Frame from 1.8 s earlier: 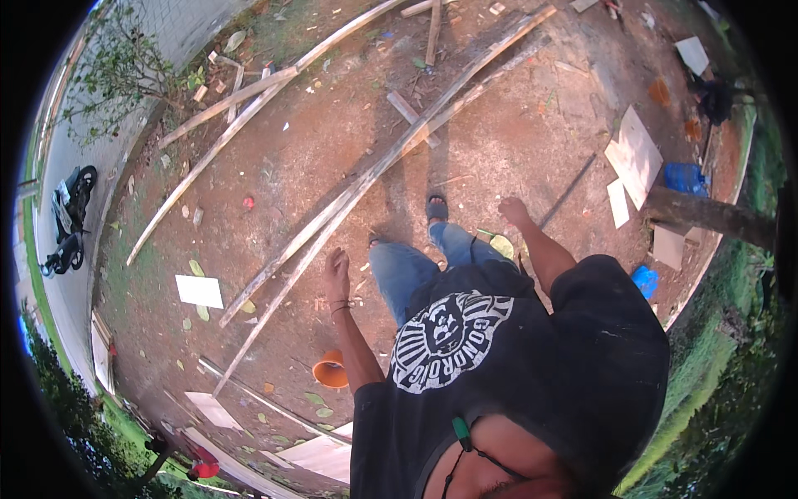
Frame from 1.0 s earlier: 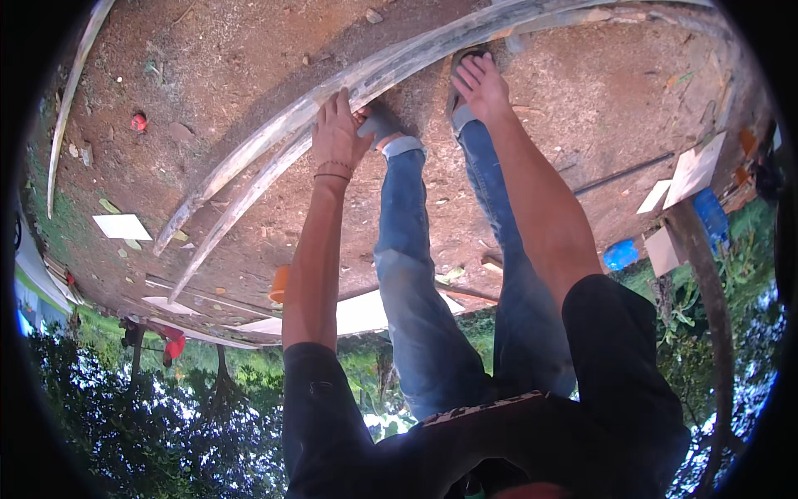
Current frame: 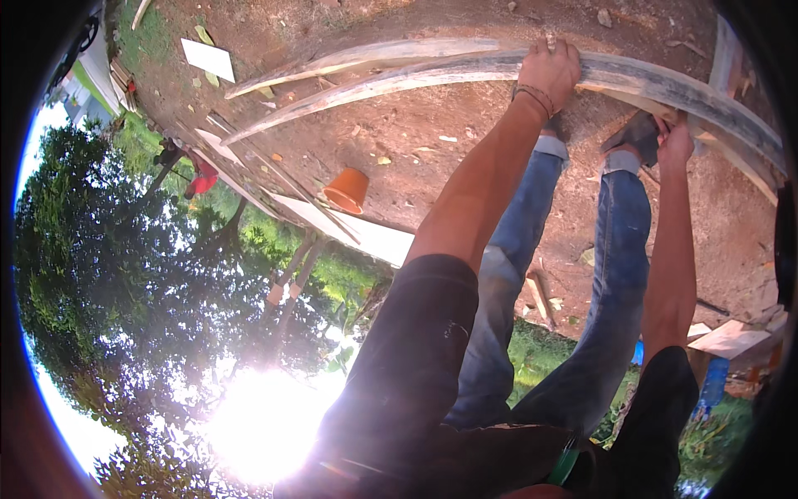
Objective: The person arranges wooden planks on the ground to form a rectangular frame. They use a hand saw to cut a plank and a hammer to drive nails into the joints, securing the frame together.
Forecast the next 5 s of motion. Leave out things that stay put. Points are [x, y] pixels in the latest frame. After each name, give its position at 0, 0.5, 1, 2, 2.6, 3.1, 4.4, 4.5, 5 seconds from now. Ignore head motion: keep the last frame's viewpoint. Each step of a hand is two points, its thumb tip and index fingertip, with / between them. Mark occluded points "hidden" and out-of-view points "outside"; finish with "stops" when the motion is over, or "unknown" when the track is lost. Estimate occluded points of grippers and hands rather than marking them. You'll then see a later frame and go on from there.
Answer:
long pale wooden plank: [586, 90] [584, 113] [573, 140] [573, 203] [553, 205] [573, 222] [511, 221] [508, 227] [487, 241]
long weathered grey wooden plank: [549, 67] [546, 69] [534, 26] outside [286, 34] outside outside stops
left hand: [560, 76]/[564, 49] [557, 74]/[560, 52] [547, 32]/[545, 14] outside outside outside [504, 167]/[487, 171] [504, 168]/[488, 168] [509, 194]/[506, 177]
right hand: [681, 103]/[674, 107] [686, 153]/[678, 161] [702, 205]/[690, 207] [714, 318]/[702, 316] [719, 339]/[710, 336] [725, 351]/[717, 345] [731, 380]/[714, 379] [731, 389]/[716, 384] [731, 424]/[729, 410]

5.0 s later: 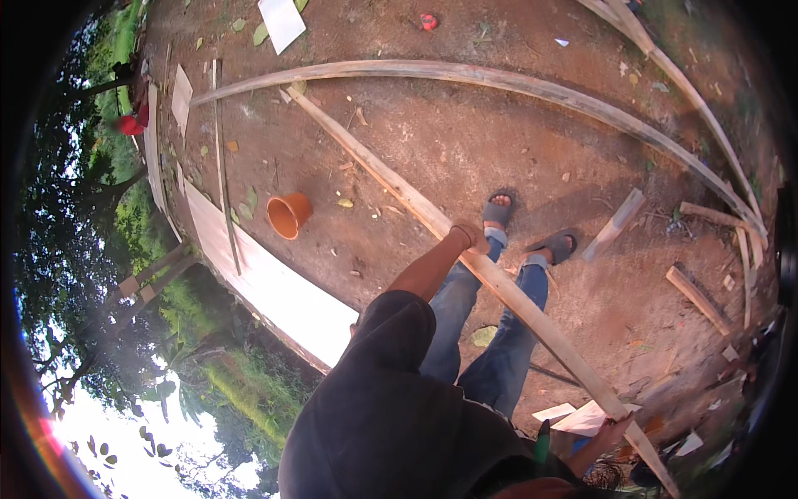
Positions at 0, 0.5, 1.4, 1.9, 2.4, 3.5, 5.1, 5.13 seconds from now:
long pale wooden plank: [480, 264] [441, 265] [366, 219] [332, 193] [391, 195] [393, 200] [483, 227] [483, 227]
left hand: [482, 249]/[474, 242] [418, 248]/[409, 246] [323, 207]/[334, 218] [289, 176]/[294, 184] [318, 273]/[325, 260] [333, 267]/[336, 260] [570, 211]/[572, 202] [589, 211]/[589, 200]
right hand: [636, 412]/[627, 411] [626, 392]/[621, 384] [492, 291]/[489, 283] [402, 213]/[407, 211] [379, 186]/[384, 188] [387, 199]/[398, 214] [563, 382]/[565, 382] [569, 380]/[572, 381]

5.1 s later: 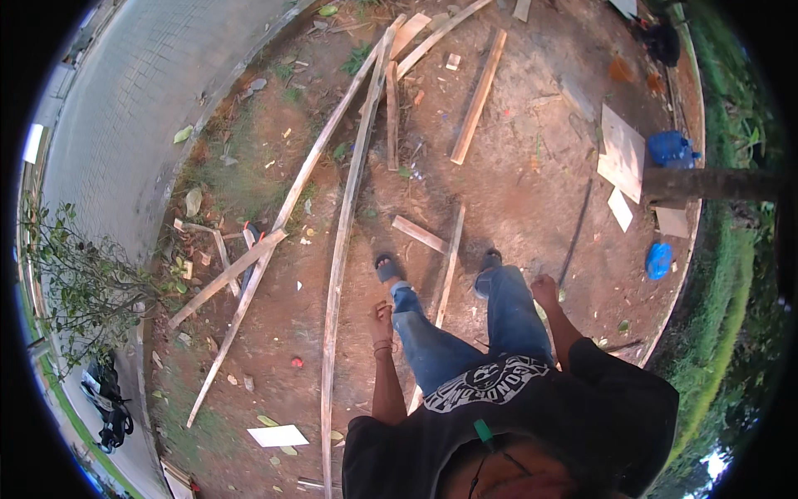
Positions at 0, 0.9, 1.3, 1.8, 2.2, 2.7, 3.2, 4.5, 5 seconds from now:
long pale wooden plank: [436, 327] [436, 327] [436, 327] [436, 327] [436, 327] [436, 327] [436, 327] [436, 327] [415, 346]
short reddish wooden plank: [480, 97] [469, 125] [527, 90] [529, 119] [535, 178] [514, 237] [549, 305] [465, 287] [443, 316]
left hand: [391, 311]/[387, 306] [452, 307]/[440, 308] [516, 195]/[509, 194] [510, 250]/[502, 252] [535, 260]/[526, 260] [554, 258]/[543, 260] [618, 342]/[599, 344] [554, 282]/[556, 282] [531, 302]/[530, 308]
right hand: [529, 284]/[535, 275] [457, 151]/[472, 151] [546, 144]/[555, 144] [560, 158]/[564, 164] [575, 209]/[575, 217] [563, 250]/[563, 257] [502, 287]/[504, 285] [432, 291]/[421, 303] [441, 257]/[430, 261]

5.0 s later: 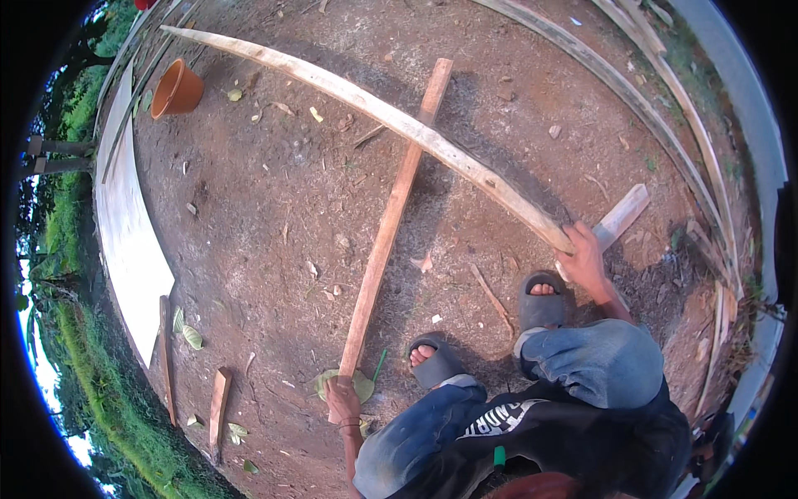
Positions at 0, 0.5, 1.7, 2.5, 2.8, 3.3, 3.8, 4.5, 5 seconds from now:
long pale wooden plank: [387, 115] [382, 114] [407, 161] [411, 162] [363, 126] stops
long weathered grey wooden plank: [611, 77] [611, 77] [611, 77] [611, 77] [611, 77] [611, 77] [583, 44] [586, 14] [552, 47]
short reddish wooden plank: [395, 210] [400, 189] [475, 196] [498, 196] [506, 193] [502, 192] [513, 187] [520, 183] [510, 188]
left hand: [349, 386]/[338, 381] [342, 316]/[330, 300] [428, 257]/[412, 253] [445, 280]/[425, 256] [460, 224]/[442, 193] [553, 147]/[542, 117] [550, 150]/[541, 127] [546, 151]/[541, 129] [546, 142]/[542, 122]
right hand: [559, 251]/[566, 226] [557, 260]/[561, 239] [544, 276]/[553, 254] [537, 278]/[549, 248] [570, 228]/[575, 206] [629, 140]/[642, 117] [632, 120]/[640, 101] [654, 114]/[658, 98] [616, 171]/[611, 156]

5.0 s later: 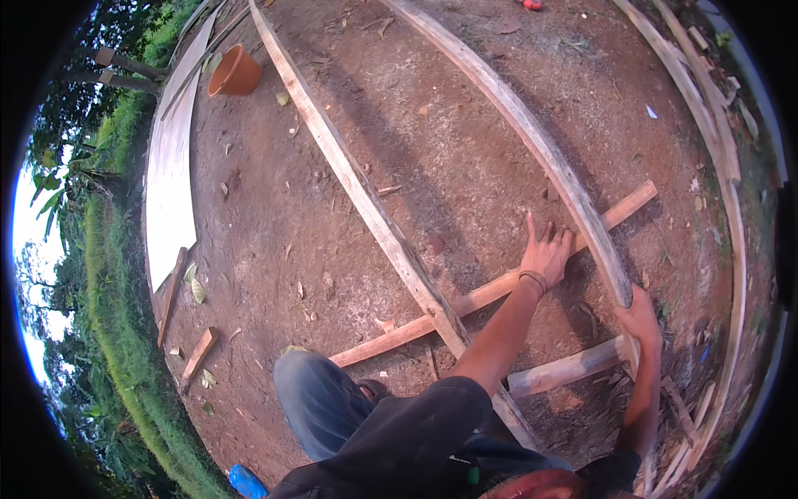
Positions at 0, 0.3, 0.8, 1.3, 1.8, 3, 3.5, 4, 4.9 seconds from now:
long pale wooden plank: [364, 200] [364, 200] [366, 199] [365, 195] [372, 199] [386, 198] [383, 206] [368, 183] [372, 205]
long weathered grey wooden plank: [567, 185] [569, 188] [560, 172] [563, 164] [591, 195] stops
short reddish wooden plank: [505, 284] [488, 283] [490, 283] [490, 283] [490, 283] [490, 283] [490, 283] [490, 283] [482, 272]
left hand: [560, 252]/[565, 228] [563, 258]/[560, 226] [488, 334]/[492, 316] [482, 332]/[487, 314] [472, 303]/[472, 277] [438, 265]/[435, 249] [434, 277]/[428, 260] [437, 272]/[418, 247] [376, 343]/[381, 308]
right hand: [619, 309]/[625, 289] [618, 300]/[629, 274] [614, 296]/[635, 271] [619, 296]/[639, 273] [565, 325]/[594, 296] [489, 360]/[503, 348] [479, 371]/[492, 358] [476, 362]/[491, 347] [472, 359]/[488, 342]

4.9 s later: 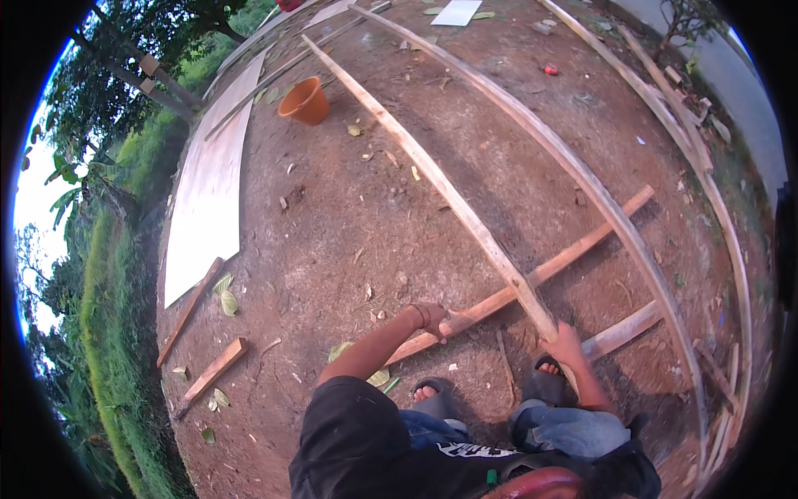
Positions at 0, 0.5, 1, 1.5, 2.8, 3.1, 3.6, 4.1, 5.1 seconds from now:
long pale wooden plank: [459, 206] [515, 273] [476, 196] [482, 200] [490, 180] [497, 172] [472, 174] [476, 185] [478, 175]
short reddish wooden plank: [534, 278] [536, 266] [537, 273] [525, 288] [551, 271] [551, 271] [551, 271] [551, 271] [533, 279]
left hand: [441, 346]/[442, 317] [435, 341]/[435, 315] [444, 339]/[451, 302] [448, 346]/[449, 313] [521, 204]/[500, 200] [522, 191]/[505, 188] [485, 188]/[467, 187] [479, 210]/[463, 206] [493, 320]/[494, 290]
right hand: [541, 341]/[551, 326] [541, 341]/[549, 329] [550, 334]/[560, 321] [572, 342]/[580, 324] [585, 358]/[594, 343] [595, 343]/[602, 329] [567, 335]/[574, 320] [557, 317]/[566, 305] [568, 326]/[590, 292]

